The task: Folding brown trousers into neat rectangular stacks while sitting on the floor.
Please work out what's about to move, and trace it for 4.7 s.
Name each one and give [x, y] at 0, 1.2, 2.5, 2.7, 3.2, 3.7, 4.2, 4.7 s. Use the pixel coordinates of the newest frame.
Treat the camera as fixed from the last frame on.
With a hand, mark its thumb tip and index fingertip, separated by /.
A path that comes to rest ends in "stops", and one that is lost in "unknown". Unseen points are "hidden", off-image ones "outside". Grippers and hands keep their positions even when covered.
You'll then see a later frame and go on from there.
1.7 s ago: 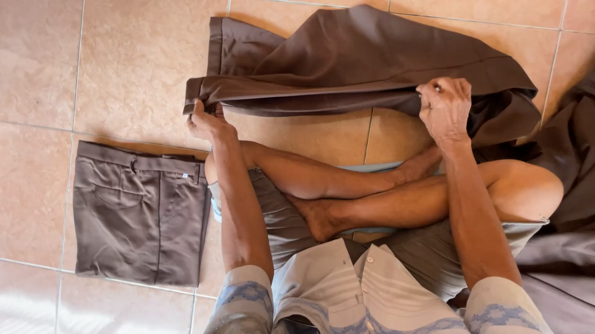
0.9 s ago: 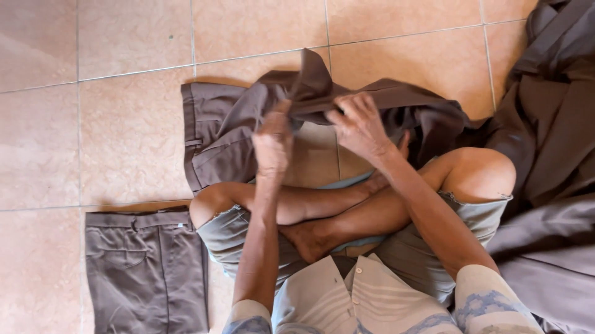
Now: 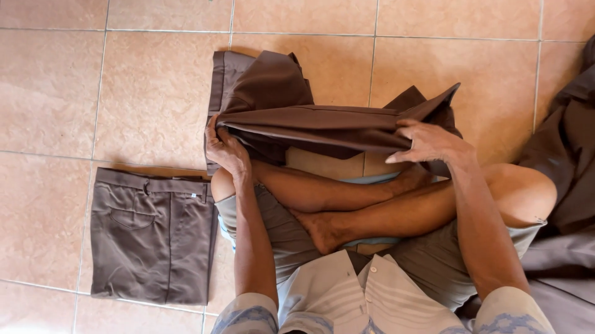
brown trousers: [307, 119] [297, 120] [334, 41] [318, 87] [298, 93] [298, 97] [301, 97] [303, 89]
left hand: [221, 130]/[217, 115] [219, 133]/[215, 117] [187, 102]/[176, 75] [221, 144]/[220, 130] [272, 133]/[263, 115] [283, 147]/[282, 137] [278, 137]/[281, 141] [297, 140]/[288, 136]
right hand: [391, 159]/[401, 140] [434, 138]/[428, 131] [498, 73]/[509, 59] [428, 121]/[426, 103] [421, 119]/[420, 115] [421, 111]/[430, 111] [426, 118]/[432, 119] [434, 116]/[440, 114]

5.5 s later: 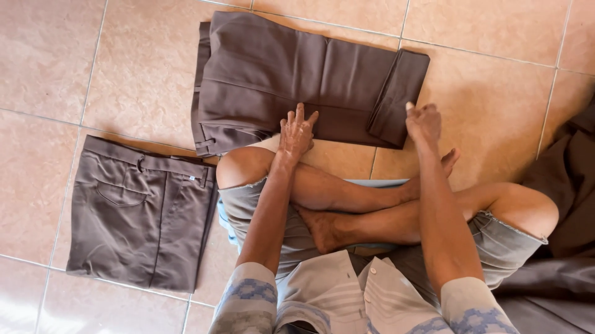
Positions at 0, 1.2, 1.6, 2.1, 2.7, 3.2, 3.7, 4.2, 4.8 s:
brown trousers: [302, 85] [324, 84] [347, 84] [345, 86] [319, 85] [335, 94] [329, 95] [325, 92] [320, 87]
left hand: [310, 137]/[315, 114] [316, 138]/[318, 119] [322, 139]/[319, 121] [322, 142]/[321, 124] [322, 142]/[320, 123] [312, 135]/[310, 117] [307, 116]/[301, 113] [325, 118]/[324, 121] [323, 121]/[324, 105]
right hand: [410, 107]/[422, 112] [425, 93]/[425, 89] [484, 103]/[507, 96] [442, 108]/[444, 108] [435, 100]/[442, 104] [469, 111]/[475, 114] [464, 106]/[457, 119] [442, 111]/[452, 116] [439, 110]/[454, 114]

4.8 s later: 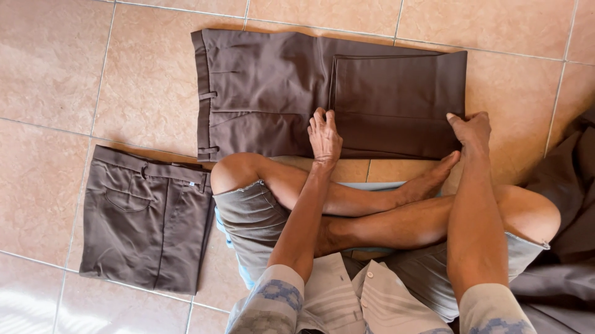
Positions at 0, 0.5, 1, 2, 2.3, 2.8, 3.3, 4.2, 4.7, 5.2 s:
brown trousers: [327, 95] [294, 96] [293, 102] [298, 102] [289, 104] [281, 114] [339, 111] [340, 110] [337, 103] [337, 104]
left hand: [330, 130]/[331, 114] [322, 112]/[335, 117] [341, 126]/[329, 124] [347, 131]/[338, 124] [283, 100]/[275, 92] [237, 128]/[232, 127] [289, 137]/[282, 132] [299, 136]/[283, 101] [314, 148]/[294, 111] [315, 147]/[296, 110]
right hand: [452, 117]/[468, 120] [365, 107]/[372, 95] [391, 139]/[399, 136] [393, 143]/[399, 144] [399, 127]/[397, 141] [341, 138]/[352, 135] [402, 126]/[417, 130] [398, 127]/[425, 120] [350, 90]/[365, 66] [366, 84]/[384, 63]

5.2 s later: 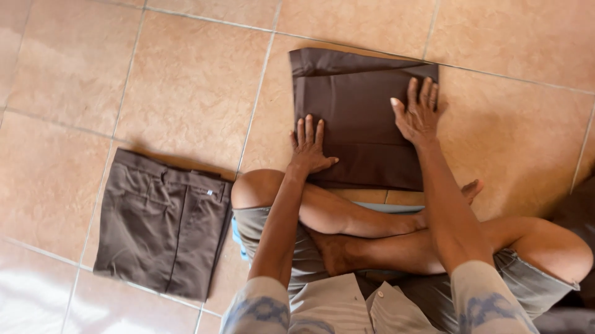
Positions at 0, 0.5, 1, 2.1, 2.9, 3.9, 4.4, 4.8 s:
brown trousers: [363, 119] [363, 113] [364, 112] [379, 97] [365, 101] [377, 115] [373, 111] [378, 114]
left hand: [336, 161]/[319, 122] [321, 161]/[297, 127] [312, 152]/[301, 141] [273, 135]/[271, 132] [299, 139]/[290, 139] [336, 134]/[313, 109] [333, 129]/[313, 102] [334, 129]/[314, 101]
right hand: [394, 102]/[414, 81] [372, 148]/[394, 127] [372, 146]/[393, 126] [416, 107]/[415, 78] [422, 143]/[433, 144] [388, 154]/[418, 133] [429, 148]/[437, 148] [441, 158]/[440, 154]

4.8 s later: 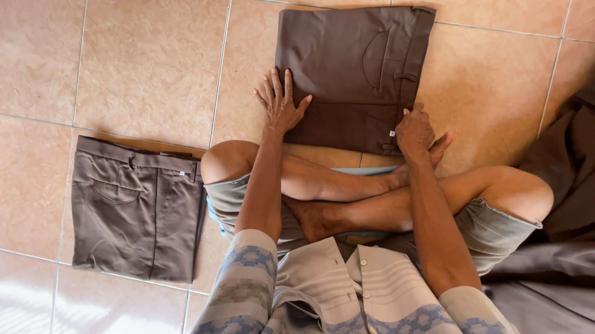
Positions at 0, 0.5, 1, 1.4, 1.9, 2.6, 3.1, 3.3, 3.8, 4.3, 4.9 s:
brown trousers: [351, 79] [356, 81] [356, 83] [358, 84] [316, 77] [108, 234] [135, 244] [125, 241] [98, 229] [128, 208] [128, 208]
left hand: [311, 99]/[287, 73] [290, 91]/[270, 91] [295, 96]/[273, 93] [294, 101]/[278, 92] [245, 108]/[233, 100] [85, 307]/[85, 313] [136, 300]/[148, 303] [132, 295]/[135, 303] [126, 267]/[105, 274] [121, 247]/[89, 264] [329, 109]/[292, 62]
right hand: [417, 117]/[416, 113] [409, 96]/[424, 107] [404, 100]/[421, 107] [405, 100]/[416, 101] [378, 59]/[382, 59] [101, 187]/[106, 179] [146, 195]/[143, 184] [142, 194]/[130, 180] [134, 204]/[119, 185] [104, 185]/[93, 152] [417, 114]/[480, 87]

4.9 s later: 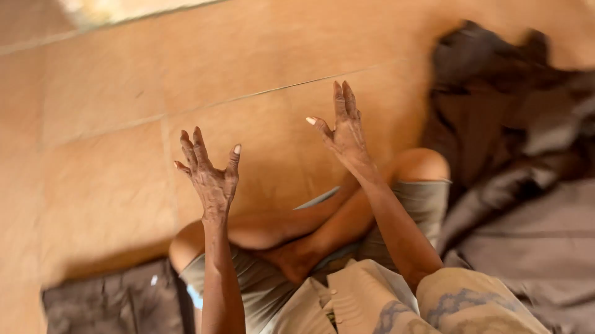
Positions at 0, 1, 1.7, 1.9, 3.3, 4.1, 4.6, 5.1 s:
brown trousers: [530, 250] [530, 250] [505, 244] [498, 244] [309, 142] [272, 145] [264, 155] [279, 149]
left hand: [242, 148]/[197, 129] [537, 214]/[546, 184] [513, 206]/[505, 181] [491, 202]/[495, 184] [225, 175]/[213, 178] [282, 177]/[276, 168] [299, 158]/[293, 161] [261, 170]/[270, 163]
right hand: [310, 121]/[335, 83] [481, 234]/[542, 224] [459, 217]/[473, 217] [458, 222]/[471, 217] [310, 168]/[297, 142] [313, 182]/[322, 160] [309, 200]/[305, 189] [322, 176]/[321, 170]

